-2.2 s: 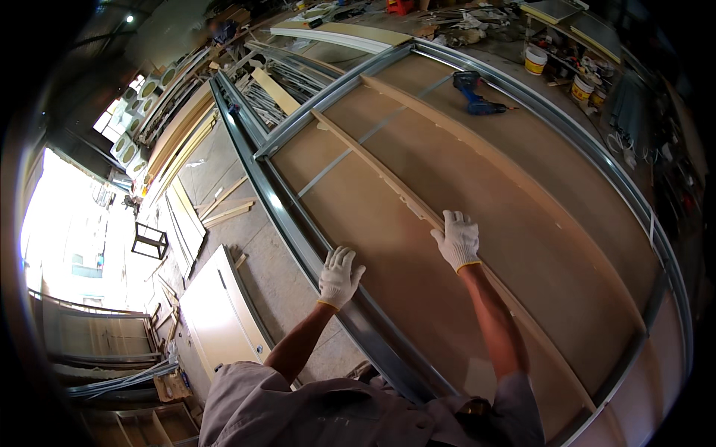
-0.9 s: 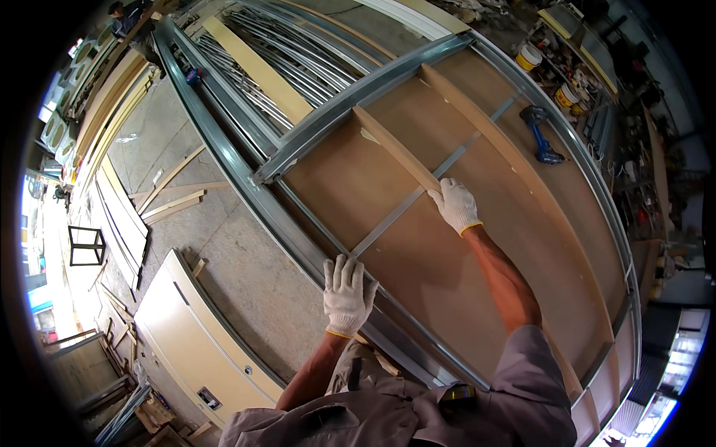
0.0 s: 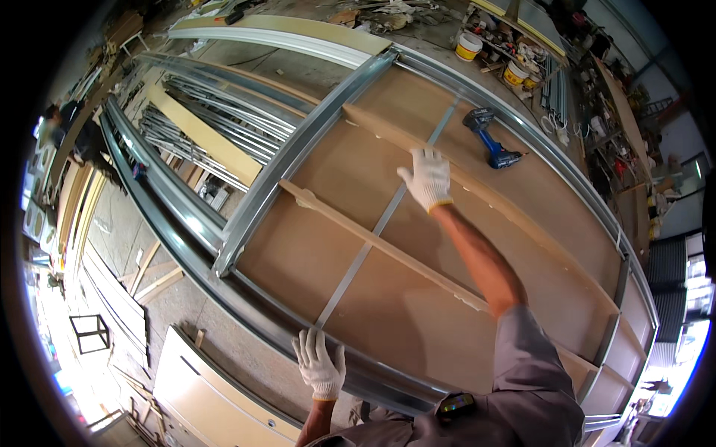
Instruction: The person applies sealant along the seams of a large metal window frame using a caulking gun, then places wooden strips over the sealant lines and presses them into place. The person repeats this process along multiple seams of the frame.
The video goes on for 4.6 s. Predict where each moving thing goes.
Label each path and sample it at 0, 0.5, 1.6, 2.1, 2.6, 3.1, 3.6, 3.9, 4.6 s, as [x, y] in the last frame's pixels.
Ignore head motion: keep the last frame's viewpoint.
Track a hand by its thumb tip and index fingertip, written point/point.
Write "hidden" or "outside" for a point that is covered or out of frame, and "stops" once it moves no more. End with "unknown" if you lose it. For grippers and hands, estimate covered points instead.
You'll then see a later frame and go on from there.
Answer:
caulking gun with green and blue sealant cartridge: hidden hidden hidden hidden hidden [500, 393] [476, 364] [479, 363] outside
left hand: [340, 347]/[320, 332] [338, 355]/[318, 337] [339, 350]/[320, 335] [331, 339]/[319, 325] [325, 327]/[311, 315] [531, 416]/[542, 406] [541, 398]/[550, 387] [544, 399]/[551, 388] [542, 417]/[547, 412]
right hand: [400, 170]/[413, 155] [383, 136]/[394, 128] [391, 131]/[400, 119] [453, 360]/[454, 353] [486, 446]/[487, 444] [469, 424]/[461, 423] [460, 368]/[452, 372] [465, 370]/[462, 366] outside

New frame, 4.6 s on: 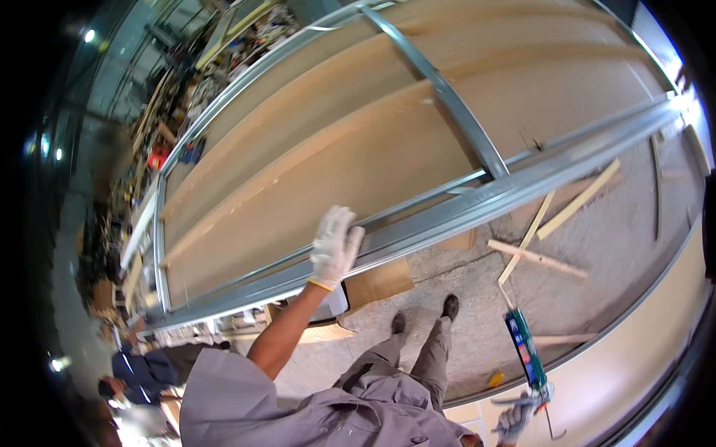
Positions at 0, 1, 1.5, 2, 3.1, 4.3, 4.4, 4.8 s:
caulking gun with green and blue sealant cartridge: [528, 358] [176, 294] [174, 282] [176, 280] [175, 283] [174, 283] [174, 284] [169, 287]
left hand: [360, 230]/[355, 217] [154, 289]/[162, 282] [166, 269]/[171, 269] [173, 267]/[178, 269] [177, 275]/[182, 276] [175, 278]/[179, 277] [174, 279]/[178, 279] [157, 281]/[164, 281]
right hand: [533, 399]/[526, 390] [199, 314]/[200, 309] [177, 297]/[178, 295] [178, 296]/[178, 293] [172, 298]/[175, 296] [167, 294]/[172, 292] [170, 296]/[174, 293] [178, 299]/[184, 293]

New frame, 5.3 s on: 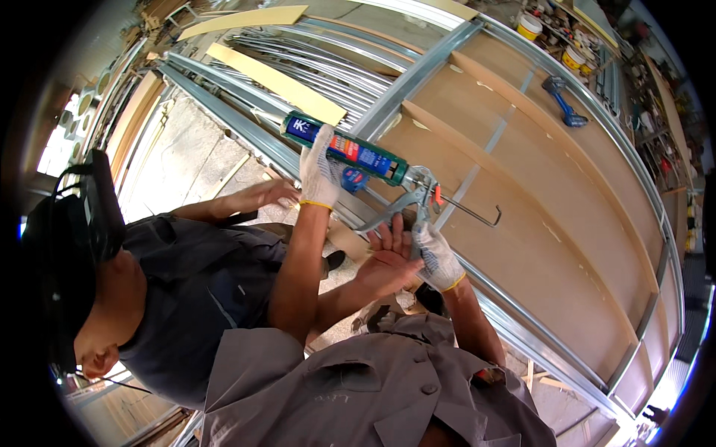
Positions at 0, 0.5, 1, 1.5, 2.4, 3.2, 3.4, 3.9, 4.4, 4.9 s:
caulking gun with green and blue sealant cartridge: [368, 158] [320, 138] [215, 95] [171, 100] stops
blue tape measure: [355, 179] [355, 179] [355, 179] [355, 179] [354, 178] [289, 155] [268, 135] [293, 134] stops
left hand: [331, 129]/[334, 128] [292, 108]/[290, 100] [199, 96]/[194, 88] [307, 169]/[301, 155] [359, 191]/[349, 175] [302, 155]/[277, 152] [280, 136]/[258, 135] [303, 134]/[282, 127] [270, 176]/[254, 172] [310, 307]/[304, 311]
right hand: [417, 225]/[405, 228] [377, 231]/[362, 228] [393, 248]/[386, 245] [400, 255]/[397, 248] [427, 271]/[431, 262] [455, 288]/[457, 279] [458, 290]/[460, 282] [457, 290]/[459, 285] [452, 289]/[456, 283] [453, 297]/[456, 287]

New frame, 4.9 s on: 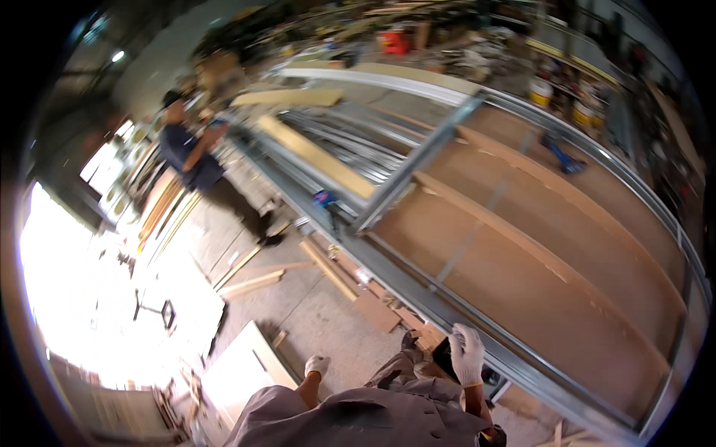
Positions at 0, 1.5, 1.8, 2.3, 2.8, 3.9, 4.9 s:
blue tape measure: [324, 198] [324, 198] [318, 207] [298, 302] [296, 319] [291, 325] [295, 329]
left hand: [328, 359]/[323, 363] [329, 204]/[314, 188] [327, 211]/[318, 198] [288, 291]/[303, 292] [290, 306]/[303, 310] [284, 313]/[295, 316] [289, 316]/[298, 321]
right hand: [453, 336]/[457, 327] [472, 323]/[476, 318] [470, 326]/[473, 322] [478, 329]/[479, 324] [474, 324]/[477, 322] [476, 323]/[479, 320] [475, 319]/[479, 317]

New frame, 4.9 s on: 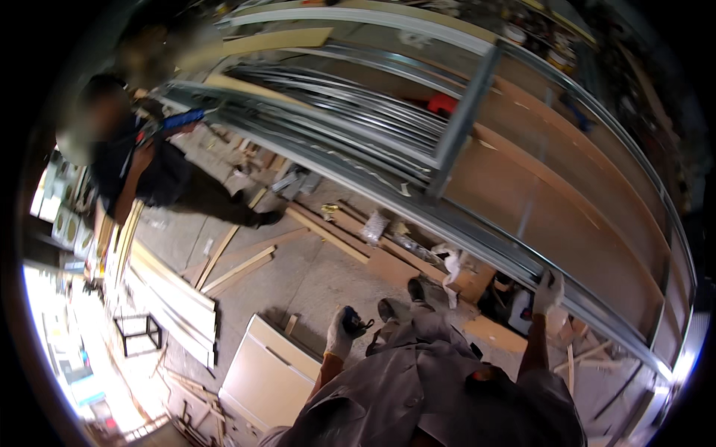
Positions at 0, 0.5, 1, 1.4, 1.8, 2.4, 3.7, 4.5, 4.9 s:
caulking gun with green and blue sealant cartridge: [173, 123] [173, 123] [173, 123] [173, 123] [173, 123] [173, 123] [173, 123] [173, 123] [328, 186]
blue tape measure: [351, 323] [352, 320] [343, 315] [342, 315] [345, 318] [351, 318] [363, 310] [312, 308] [304, 313]
left hand: [339, 309]/[350, 312] [338, 306]/[348, 309] [331, 301]/[345, 305] [329, 301]/[345, 305] [333, 306]/[348, 308] [337, 307]/[352, 310] [348, 298]/[363, 301] [294, 305]/[310, 295] [285, 313]/[302, 300]
right hand: [549, 272]/[550, 269] [548, 275]/[550, 272] [546, 276]/[547, 275] [545, 275]/[547, 275] [546, 274]/[547, 272] [549, 272]/[550, 270] [548, 274]/[549, 272] [326, 184]/[324, 183] [368, 146]/[364, 150]

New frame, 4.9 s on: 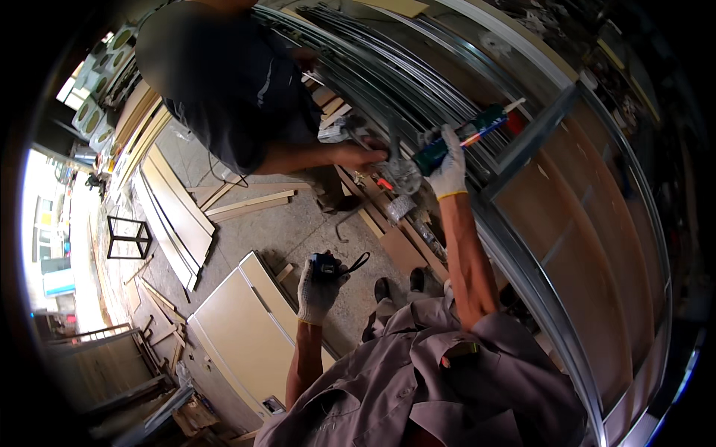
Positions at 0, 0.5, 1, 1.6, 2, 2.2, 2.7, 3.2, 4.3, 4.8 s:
caulking gun with green and blue sealant cartridge: [444, 146] [573, 282] [620, 323] [511, 439] outside [497, 439] [597, 358] [612, 227] [574, 164] [582, 169]
blue tape measure: [324, 267] [346, 267] [369, 272] [456, 295] hidden hidden hidden hidden hidden hidden
left hand: [304, 261]/[327, 253] [330, 254]/[353, 255] [358, 258]/[379, 261] [460, 302]/[456, 296] [482, 299]/[480, 291] [477, 307]/[475, 300] [577, 336]/[573, 331] [609, 188]/[610, 205] [573, 137]/[566, 144] [572, 140]/[570, 148]
right hand: [448, 127]/[442, 129] [575, 289]/[574, 275] [595, 353]/[596, 332] outside/[518, 439] outside/[488, 445] [501, 441]/[504, 434] [593, 355]/[586, 343] [626, 266]/[617, 249] [576, 184]/[578, 179] [586, 183]/[584, 187]

